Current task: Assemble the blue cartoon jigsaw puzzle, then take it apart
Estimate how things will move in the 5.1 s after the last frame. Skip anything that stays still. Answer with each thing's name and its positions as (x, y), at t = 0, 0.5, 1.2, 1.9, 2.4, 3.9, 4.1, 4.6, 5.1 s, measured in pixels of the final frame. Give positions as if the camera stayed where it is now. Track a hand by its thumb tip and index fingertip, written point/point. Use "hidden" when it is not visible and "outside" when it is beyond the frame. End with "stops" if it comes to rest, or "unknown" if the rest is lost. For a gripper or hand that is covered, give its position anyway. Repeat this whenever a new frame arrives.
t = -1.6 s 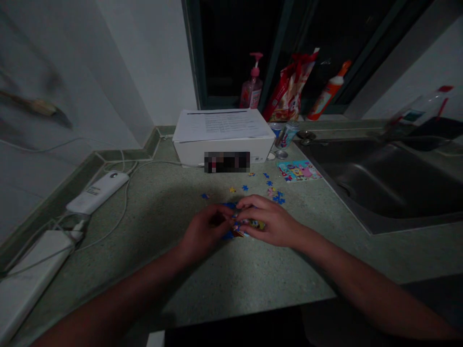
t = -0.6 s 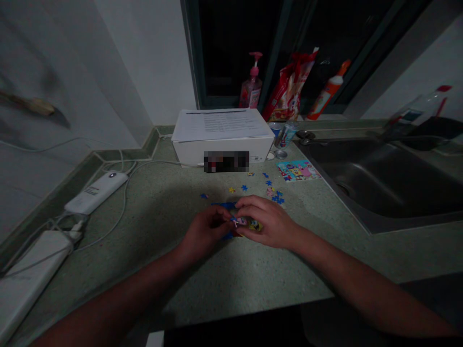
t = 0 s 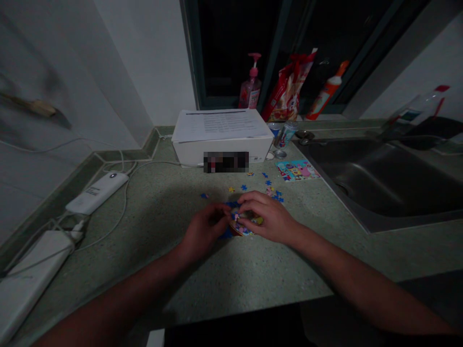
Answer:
left hand: (229, 217)/(229, 214) (237, 234)/(241, 230) (238, 236)/(240, 231) (238, 236)/(242, 221) (240, 237)/(241, 219) (241, 237)/(242, 220) (240, 238)/(242, 219) (242, 240)/(244, 220) (243, 242)/(246, 223)
right hand: (240, 218)/(239, 214) (243, 212)/(243, 211) (242, 213)/(242, 212) (243, 212)/(242, 212) (243, 210)/(242, 212) (243, 212)/(241, 215) (244, 208)/(240, 208) (276, 187)/(271, 190) (271, 190)/(267, 190)

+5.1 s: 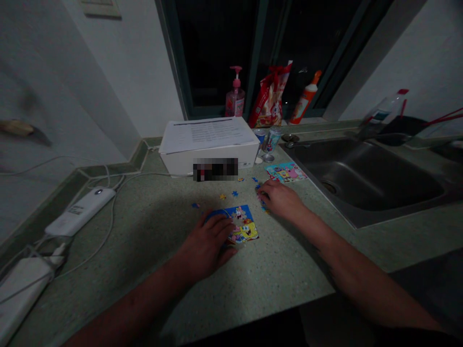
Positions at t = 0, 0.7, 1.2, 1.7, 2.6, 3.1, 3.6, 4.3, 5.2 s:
blue jigsaw piece with pink tip: (196, 205) (196, 205) (197, 209) (223, 223) (224, 222) (223, 224) (225, 225) (225, 222) (242, 210)
left hand: (236, 250)/(238, 230) (195, 208)/(196, 207) (194, 209)/(195, 211) (224, 228)/(218, 227) (225, 227)/(221, 225) (226, 227)/(223, 223) (226, 224)/(221, 226) (222, 222)/(218, 229) (229, 244)/(234, 241)
right hand: (262, 195)/(258, 195) (257, 197)/(253, 197) (247, 200)/(242, 200) (228, 225)/(224, 221) (229, 224)/(224, 219) (229, 227)/(225, 222) (228, 231)/(222, 221) (232, 223)/(225, 220) (246, 212)/(242, 209)

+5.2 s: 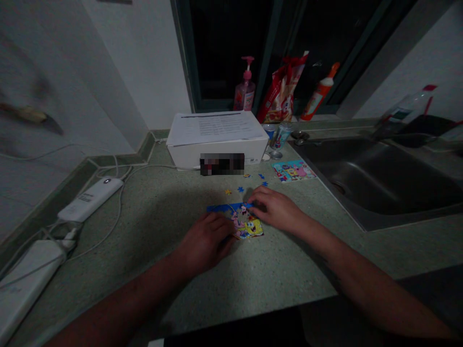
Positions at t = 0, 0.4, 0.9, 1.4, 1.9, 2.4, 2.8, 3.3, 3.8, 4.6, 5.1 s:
blue jigsaw piece with pink tip: (248, 205) (245, 208) (244, 209) (244, 207) (243, 207) (245, 203) (232, 221) (236, 207) (231, 218) stops
left hand: (234, 239)/(239, 236) (236, 239)/(240, 235) (235, 239)/(240, 236) (229, 230)/(233, 229) (229, 229)/(232, 227) (223, 217)/(223, 218) (229, 222)/(225, 223) (225, 220)/(224, 216) (229, 223)/(228, 222) stops
right hand: (252, 208)/(248, 205) (247, 209)/(243, 207) (247, 211)/(243, 209) (248, 210)/(244, 208) (247, 210)/(243, 208) (249, 208)/(246, 202) (238, 224)/(232, 220) (244, 211)/(237, 208) (237, 219)/(234, 217) stops

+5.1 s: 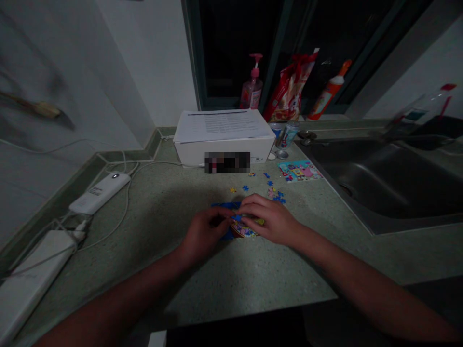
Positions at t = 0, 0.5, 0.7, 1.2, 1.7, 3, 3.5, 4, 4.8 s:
blue jigsaw piece with pink tip: (237, 218) (240, 218) (239, 217) (238, 217) (247, 206) (237, 207) (253, 202) (245, 207) (244, 207)
left hand: (231, 221)/(234, 219) (234, 221)/(235, 220) (234, 222)/(234, 220) (236, 224)/(232, 221) (225, 214)/(227, 213) (229, 219)/(231, 217) (234, 231)/(240, 229) (239, 236)/(245, 235) (240, 237)/(245, 235)
right hand: (244, 218)/(236, 214) (245, 218)/(242, 216) (245, 217)/(242, 218) (243, 220)/(238, 215) (252, 209)/(246, 205) (241, 211)/(235, 208) (259, 202)/(251, 199) (250, 209)/(242, 207) (249, 209)/(241, 206)

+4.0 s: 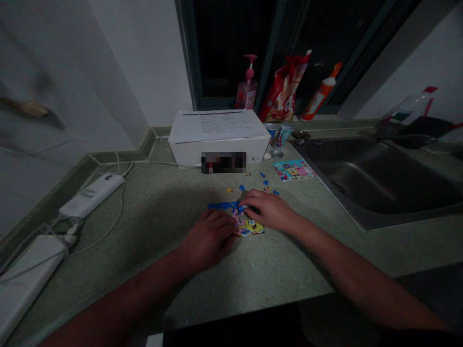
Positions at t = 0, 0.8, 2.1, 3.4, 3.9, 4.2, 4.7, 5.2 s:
pink and yellow jigsaw piece: (267, 190) (267, 190) (267, 190) (267, 190) (270, 188) (269, 189) (233, 214) (233, 220)
left hand: (236, 236)/(242, 235) (236, 237)/(242, 234) (235, 241)/(243, 235) (233, 234)/(242, 226) (235, 235)/(242, 226) (234, 233)/(241, 227) (228, 222)/(231, 218) (227, 220)/(230, 219)
right hand: (246, 209)/(238, 207) (246, 208)/(237, 206) (241, 211)/(240, 209) (270, 189)/(265, 187) (270, 191)/(267, 190) (270, 191)/(270, 191) (237, 214)/(233, 211) (235, 221)/(233, 218)

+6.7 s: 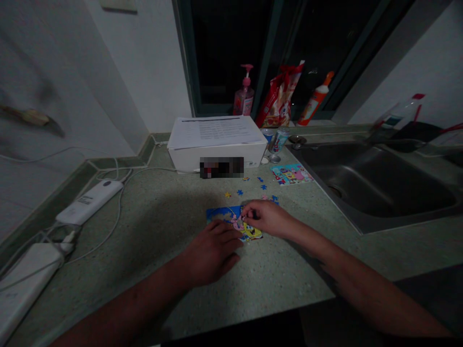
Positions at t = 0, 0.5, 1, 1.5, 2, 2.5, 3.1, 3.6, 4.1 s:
yellow jigsaw piece: (228, 195) (228, 195) (228, 195) (228, 195) (228, 195) (227, 195) (228, 200) (223, 216) (221, 219)
left hand: (237, 255)/(245, 248) (238, 256)/(244, 249) (238, 257)/(244, 249) (238, 257)/(244, 249) (229, 235)/(236, 230) (203, 205)/(209, 202) (209, 211)/(215, 208) (219, 217)/(219, 217) (218, 217)/(219, 215)
right hand: (246, 219)/(243, 218) (246, 219)/(244, 218) (247, 217)/(246, 219) (261, 195)/(258, 196) (267, 192)/(264, 191) (231, 197)/(225, 194) (232, 199)/(229, 199) (225, 217)/(223, 212) (227, 219)/(221, 218)

